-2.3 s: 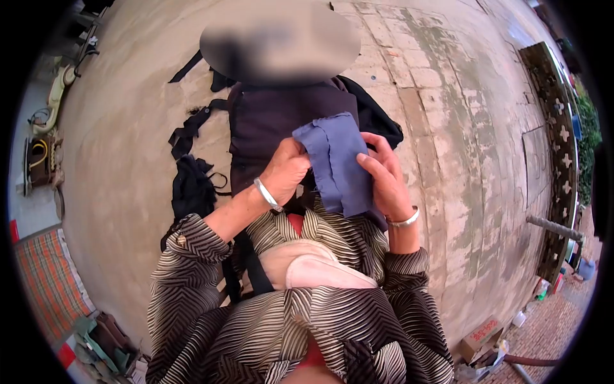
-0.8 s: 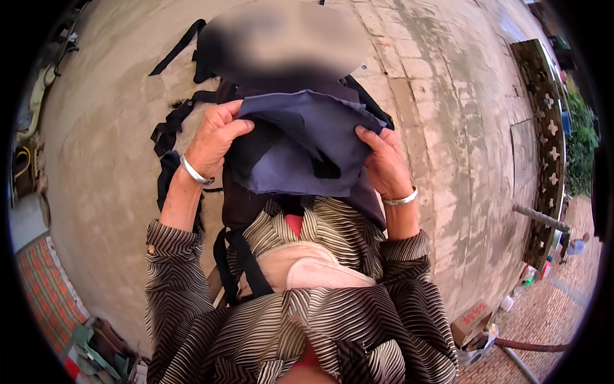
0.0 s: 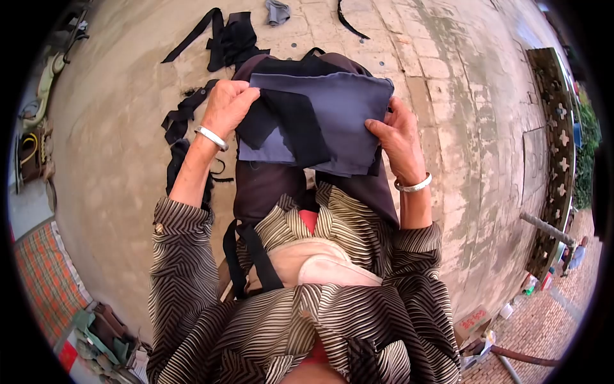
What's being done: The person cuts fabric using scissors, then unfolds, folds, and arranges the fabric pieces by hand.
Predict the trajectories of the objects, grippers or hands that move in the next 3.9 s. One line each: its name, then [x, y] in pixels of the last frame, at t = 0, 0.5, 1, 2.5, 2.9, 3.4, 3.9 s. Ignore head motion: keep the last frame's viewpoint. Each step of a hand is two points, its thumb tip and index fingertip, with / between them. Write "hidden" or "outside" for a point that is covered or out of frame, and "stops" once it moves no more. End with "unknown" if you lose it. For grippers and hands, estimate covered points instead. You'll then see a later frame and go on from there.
left hand: [255, 92]/[236, 106] [263, 91]/[248, 94] [262, 93]/[261, 87] [256, 107]/[260, 94] [266, 118]/[270, 98] [266, 119]/[285, 81] [272, 107]/[271, 93]
right hand: [368, 121]/[372, 103] [376, 116]/[386, 100] [308, 135]/[315, 114] [322, 133]/[328, 110] [323, 168]/[318, 150] [353, 129]/[355, 134] [378, 101]/[375, 101]

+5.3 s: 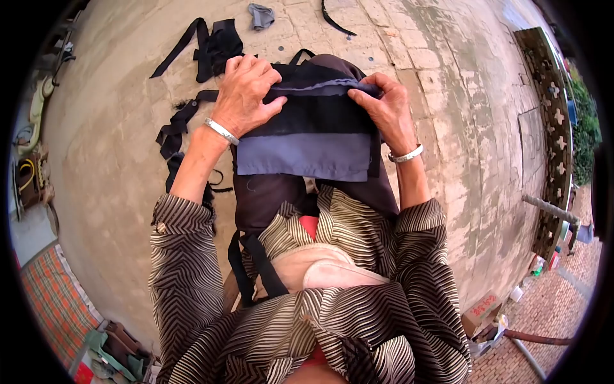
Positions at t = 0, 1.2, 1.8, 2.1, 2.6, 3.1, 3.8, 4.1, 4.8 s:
blue-gray and black fabric bundle: [309, 130] [310, 124] [303, 122] [302, 119] [296, 120] [302, 118] [352, 121] [359, 126] [370, 113]
left hand: [277, 96]/[276, 79] [285, 86]/[283, 68] [281, 82]/[274, 73] [259, 80]/[254, 67] [242, 99]/[224, 99] [260, 117]/[254, 112] [368, 124]/[360, 89] [357, 111]/[352, 76] [377, 157]/[380, 130]
right hand: [353, 94]/[362, 91] [367, 86]/[374, 77] [304, 127]/[305, 96] [296, 130]/[303, 89] [295, 130]/[304, 87] [314, 119]/[309, 87] [349, 96]/[348, 69] [357, 97]/[354, 71] [391, 101]/[386, 82]

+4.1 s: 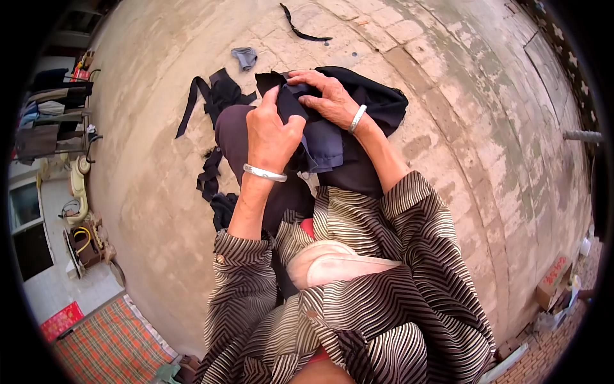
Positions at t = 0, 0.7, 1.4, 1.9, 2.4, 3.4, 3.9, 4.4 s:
blue-gray and black fabric bundle: [312, 125] [306, 112] [306, 126] [306, 123] [314, 118] [317, 127] [321, 128] [324, 128]
left hand: [293, 115]/[281, 89] [339, 145]/[331, 121] [294, 124]/[296, 121] [293, 129]/[285, 136] [289, 139]/[283, 132] [319, 145]/[297, 108] [309, 136]/[306, 114] [317, 118]/[294, 110]
right hand: [305, 101]/[291, 82] [307, 94]/[295, 81] [315, 141]/[320, 93] [285, 144]/[277, 99] [268, 122]/[274, 84] [320, 130]/[327, 96] [324, 146]/[344, 113] [334, 149]/[350, 125]

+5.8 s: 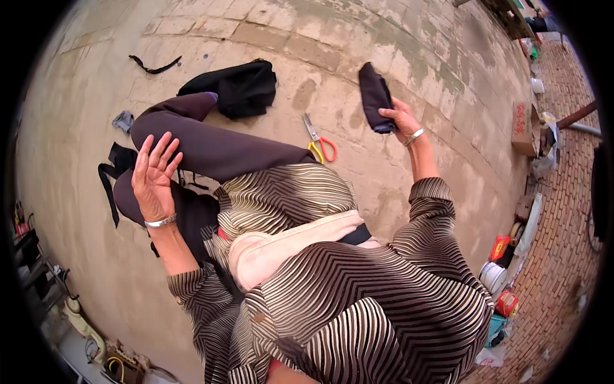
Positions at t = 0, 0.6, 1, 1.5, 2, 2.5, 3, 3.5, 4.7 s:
blue-gray and black fabric bundle: [376, 98] [364, 164] [349, 169] [344, 161] hidden hidden hidden hidden hidden
large black garment: [240, 88] [240, 88] [240, 88] [240, 88] [240, 88] [240, 88] [240, 88] [138, 90] [52, 185]
left hand: [140, 157]/[155, 134] [139, 179]/[148, 168] [145, 178]/[152, 170] [128, 180]/[132, 171] [99, 214]/[101, 206] [98, 210]/[100, 205] [96, 203]/[100, 197] [95, 192]/[99, 187] [96, 164]/[101, 156]
right hand: [379, 110]/[375, 97] [366, 174]/[366, 167] [354, 182]/[356, 184] [348, 169]/[348, 168] [293, 97]/[293, 96] [241, 88]/[245, 88] [238, 81]/[243, 81] [180, 49]/[185, 52] [82, 131]/[87, 135]

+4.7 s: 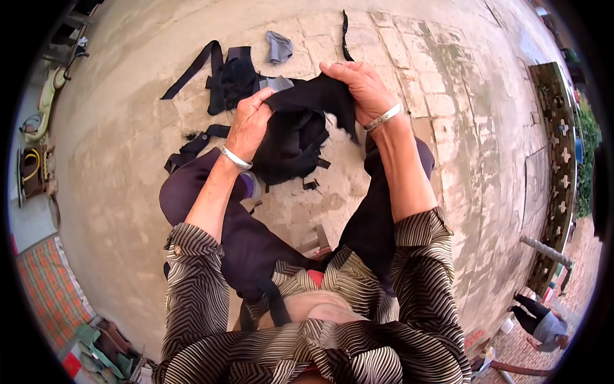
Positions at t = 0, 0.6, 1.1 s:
large black garment: [297, 125] [313, 130] [324, 129]
left hand: [275, 100]/[287, 99] [308, 136]/[316, 107] [297, 138]/[300, 136]
right hand: [325, 62]/[320, 74] [402, 117]/[414, 115] [464, 71]/[454, 67]

